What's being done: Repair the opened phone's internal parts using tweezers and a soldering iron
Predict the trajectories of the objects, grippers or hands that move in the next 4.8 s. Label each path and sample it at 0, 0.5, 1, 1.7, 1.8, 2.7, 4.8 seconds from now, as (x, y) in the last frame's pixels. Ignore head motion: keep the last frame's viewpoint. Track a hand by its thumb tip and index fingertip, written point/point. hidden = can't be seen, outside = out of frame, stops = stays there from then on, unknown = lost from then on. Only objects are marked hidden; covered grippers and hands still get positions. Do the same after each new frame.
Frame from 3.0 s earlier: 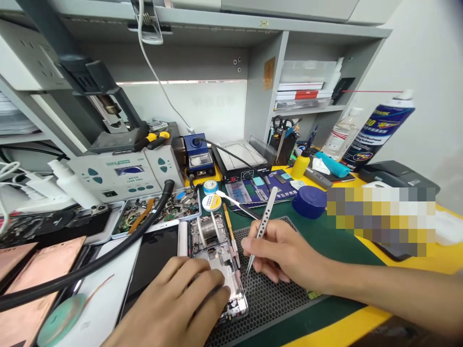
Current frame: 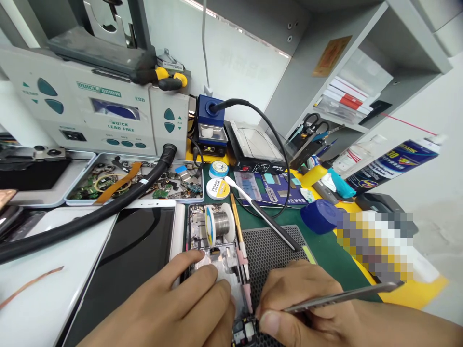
perforated metal tweezers: (329, 300) (317, 298) (316, 300) (328, 310) (337, 325) (313, 272) (297, 248)
left hand: (228, 319)/(225, 314) (223, 323)/(225, 311) (229, 335)/(218, 328) (244, 339)/(221, 321) (242, 327)/(221, 324) (236, 322)/(238, 318) unknown
right hand: (266, 325)/(264, 339) (265, 325)/(265, 343) (264, 326)/(268, 344) (262, 329)/(268, 345) (264, 339)/outside (285, 280)/(278, 301) (271, 258)/(269, 278)

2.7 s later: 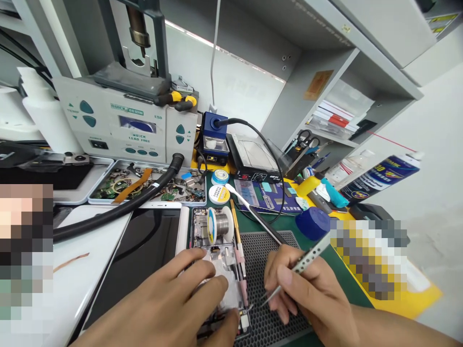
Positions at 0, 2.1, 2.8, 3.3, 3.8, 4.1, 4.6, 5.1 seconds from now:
perforated metal tweezers: (300, 266) (288, 246) (292, 245) (294, 245) (291, 240) (289, 239) (284, 242) (280, 247)
right hand: (276, 271)/(271, 294) (264, 253)/(263, 274) (271, 248)/(264, 269) (272, 252)/(263, 263) (267, 248)/(262, 260) (264, 243)/(261, 257) (260, 248)/(243, 251) (262, 254)/(251, 266)

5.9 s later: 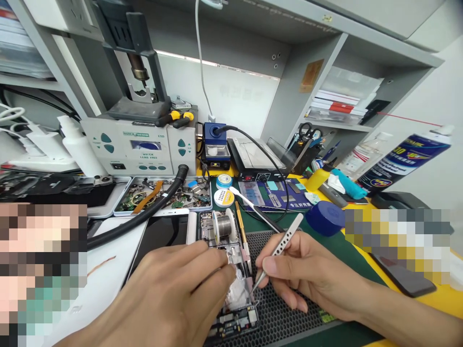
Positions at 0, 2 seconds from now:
left hand: (215, 278)/(233, 282) (231, 284)/(241, 284)
right hand: (261, 263)/(262, 275) (264, 273)/(261, 277)

